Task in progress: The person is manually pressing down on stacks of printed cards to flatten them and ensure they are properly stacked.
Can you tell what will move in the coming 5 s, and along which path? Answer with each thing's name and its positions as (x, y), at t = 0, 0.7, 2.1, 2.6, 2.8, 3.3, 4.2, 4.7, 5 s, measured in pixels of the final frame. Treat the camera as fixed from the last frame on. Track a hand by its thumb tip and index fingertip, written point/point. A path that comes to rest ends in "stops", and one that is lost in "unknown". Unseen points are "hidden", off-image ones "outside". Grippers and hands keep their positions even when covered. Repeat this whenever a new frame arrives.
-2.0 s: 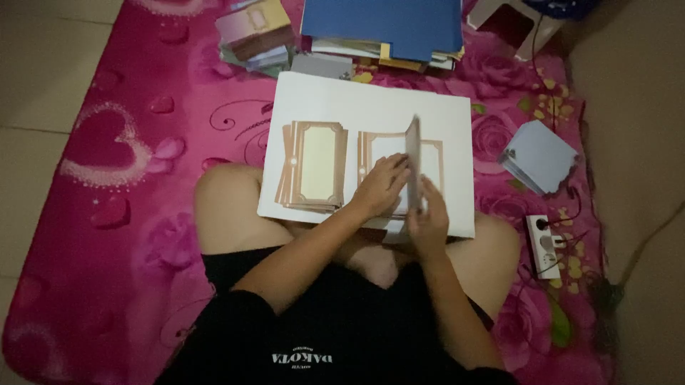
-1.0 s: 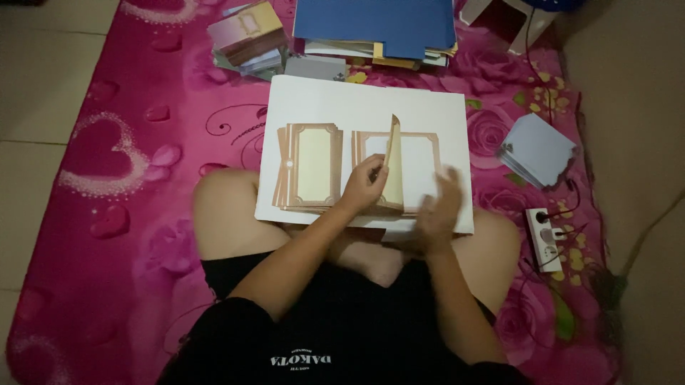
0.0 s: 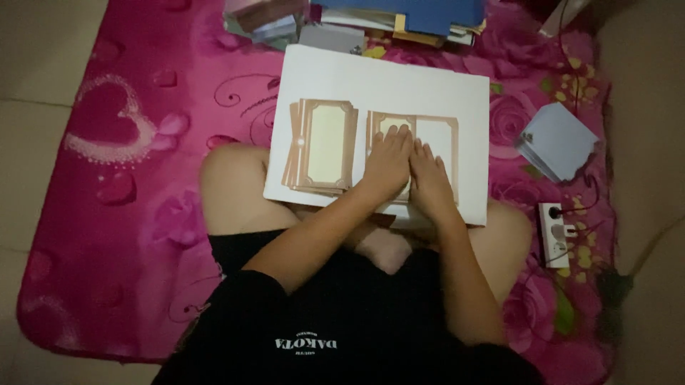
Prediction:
left hand: (403, 154)/(411, 131) (406, 154)/(408, 130) (395, 144)/(402, 116) (393, 144)/(402, 116) (397, 142)/(404, 116) (406, 138)/(412, 113) (407, 148)/(409, 122) (405, 151)/(408, 122) (412, 140)/(415, 116)
right hand: (415, 173)/(410, 142) (412, 174)/(410, 144) (412, 145)/(412, 119) (411, 149)/(412, 123) (409, 153)/(403, 127) (415, 147)/(413, 121) (416, 149)/(415, 123) (414, 161)/(418, 137) (417, 156)/(419, 132)

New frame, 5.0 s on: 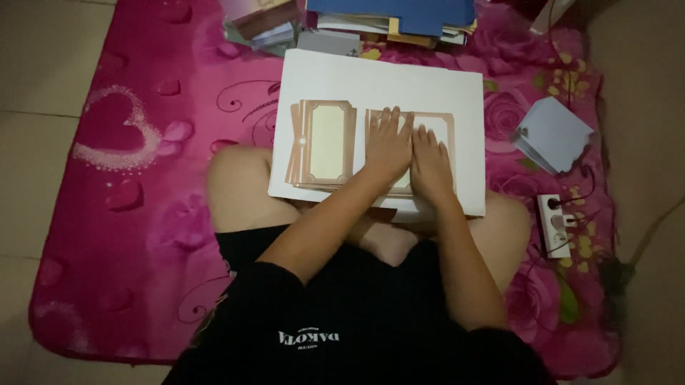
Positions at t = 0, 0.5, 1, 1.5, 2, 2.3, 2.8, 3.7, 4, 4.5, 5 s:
left hand: (408, 138)/(410, 115) (402, 148)/(403, 121) (398, 148)/(402, 121) (402, 147)/(403, 122) stops
right hand: (414, 154)/(415, 131) (410, 149)/(406, 123) (411, 142)/(407, 117) (409, 162)/(412, 138) (409, 168)/(409, 142) (409, 147)/(410, 123) (408, 146)/(409, 123) (410, 154)/(414, 131) (412, 161)/(415, 138) stops

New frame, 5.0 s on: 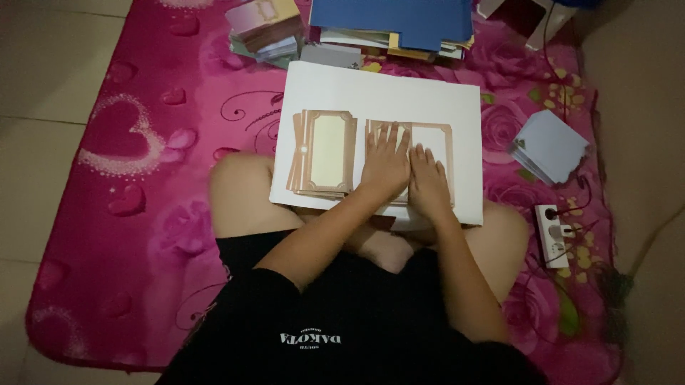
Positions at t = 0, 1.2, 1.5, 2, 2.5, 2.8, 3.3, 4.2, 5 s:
bunch of tan-bordered cream cards: (386, 160) (398, 156) (395, 155) (395, 150) (384, 144) (387, 148) (392, 150) (388, 158) (378, 150)
left hand: (405, 156)/(408, 132) (411, 148)/(412, 125) (423, 164)/(416, 133) (414, 152)/(408, 126) (405, 143)/(405, 123) (411, 141)/(406, 124) (417, 144)/(409, 123) (407, 159)/(407, 132) (212, 243)/(219, 251)
right hand: (412, 173)/(413, 150) (425, 165)/(422, 141) (413, 157)/(416, 134) (401, 148)/(408, 127) (388, 146)/(392, 127) (394, 134)/(393, 133) (393, 140)/(393, 129) (411, 164)/(411, 139) (391, 145)/(392, 129)

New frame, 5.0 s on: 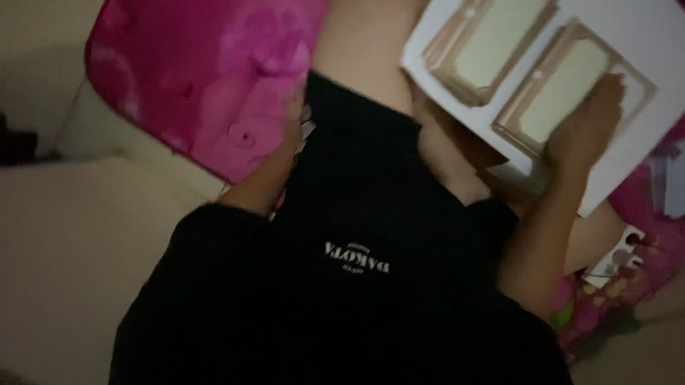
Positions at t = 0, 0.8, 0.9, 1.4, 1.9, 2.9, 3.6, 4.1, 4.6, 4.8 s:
bunch of tan-bordered cream cards: (561, 91) (581, 96) (573, 100) (572, 105) (578, 121) (608, 137) (601, 135) (591, 141) (589, 134) (586, 123)
left hand: (292, 86)/(290, 96) (316, 25)/(295, 4) (316, 47)/(312, 24) (269, 46)/(257, 41) (289, 82)/(284, 64) (670, 311)/outside outside (491, 375)/(540, 354) (610, 129)/(641, 106) (613, 119)/(641, 90)
right hand: (588, 96)/(607, 73) (616, 115)/(640, 84) (613, 115)/(637, 85) (610, 123)/(633, 93) (615, 119)/(638, 99) (627, 143)/(649, 115) (620, 135)/(644, 109) (618, 134)/(621, 125) (602, 146)/(628, 118) (577, 159)/(609, 127)

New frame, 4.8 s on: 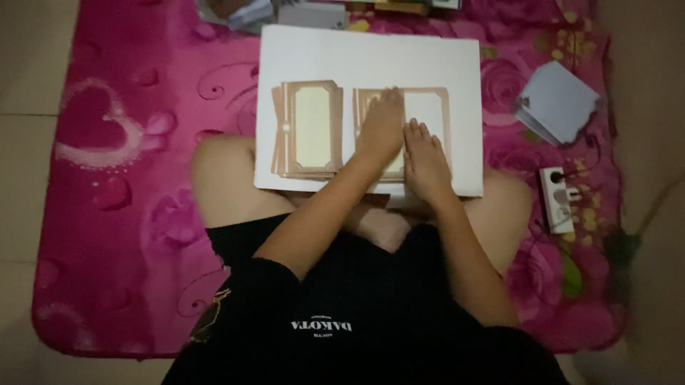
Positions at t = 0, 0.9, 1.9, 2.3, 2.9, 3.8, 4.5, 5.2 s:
bunch of tan-bordered cream cards: (379, 132) (384, 131) (315, 122) stops
bunch of tan-bordered cream cards: hidden hidden (406, 135) (407, 132) (417, 123) (421, 125) (401, 126) (384, 134)
left hand: (400, 118)/(401, 95) (408, 169)/(410, 135) (396, 155)/(397, 134) (409, 145)/(414, 129) (416, 142)/(414, 131) (415, 136)/(413, 130) (397, 127)/(399, 111) (400, 139)/(407, 119)
right hand: (407, 150)/(408, 121) (413, 124)/(410, 105) (424, 125)/(424, 110) (426, 153)/(446, 132) (417, 162)/(428, 136) (438, 167)/(437, 144) (406, 156)/(408, 130) (409, 165)/(406, 139)

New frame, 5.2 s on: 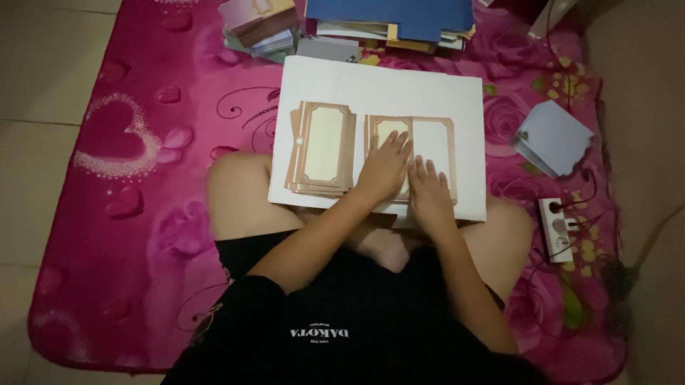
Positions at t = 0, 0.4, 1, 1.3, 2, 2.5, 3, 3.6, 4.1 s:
left hand: (405, 162)/(412, 143) (401, 162)/(405, 135) (399, 159)/(404, 136) (400, 159)/(405, 135) (402, 158)/(407, 136) (401, 157)/(407, 135) (402, 158)/(408, 137) (401, 157)/(407, 137) (405, 155)/(412, 129)
right hand: (413, 187)/(410, 162) (414, 182)/(410, 157) (417, 173)/(410, 147) (412, 149)/(410, 123) (414, 140)/(415, 116) (414, 154)/(414, 127) (416, 168)/(416, 143) stops

